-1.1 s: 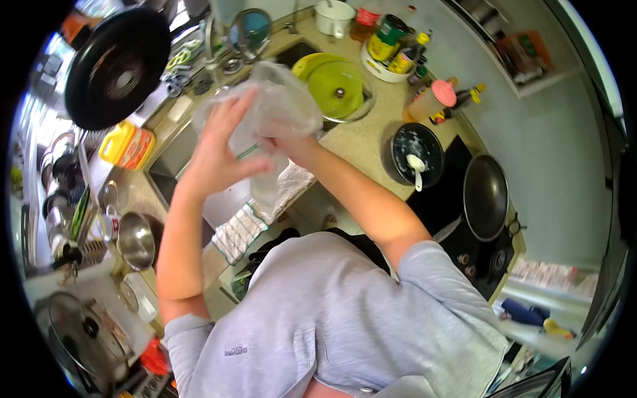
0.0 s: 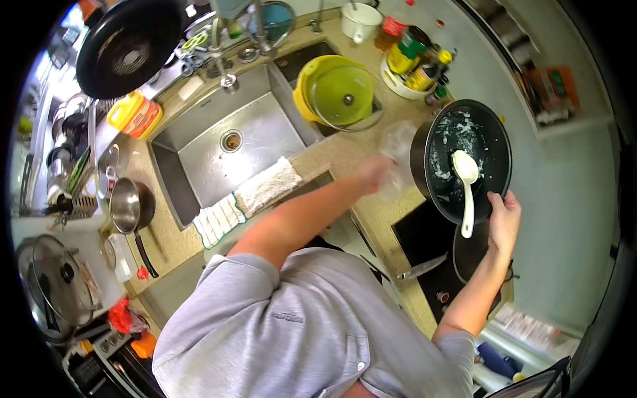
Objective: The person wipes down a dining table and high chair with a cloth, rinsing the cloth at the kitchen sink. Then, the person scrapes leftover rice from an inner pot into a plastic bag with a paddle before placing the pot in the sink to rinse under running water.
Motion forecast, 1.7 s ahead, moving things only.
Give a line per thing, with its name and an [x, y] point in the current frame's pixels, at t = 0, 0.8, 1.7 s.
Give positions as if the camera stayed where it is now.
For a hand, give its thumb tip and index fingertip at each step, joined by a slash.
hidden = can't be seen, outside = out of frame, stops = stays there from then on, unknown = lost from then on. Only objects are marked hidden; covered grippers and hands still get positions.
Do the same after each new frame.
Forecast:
clear plastic bag: [396, 157] [355, 138] hidden
black inner pot: [463, 161] [251, 123] [250, 116]
white rice paddle: [467, 185] [250, 128] [248, 119]
left hand: [395, 163]/[396, 162] [227, 201]/[226, 197] [185, 218]/[179, 214]
right hand: [490, 191]/[487, 187] [271, 126]/[274, 127] [243, 152]/[244, 150]

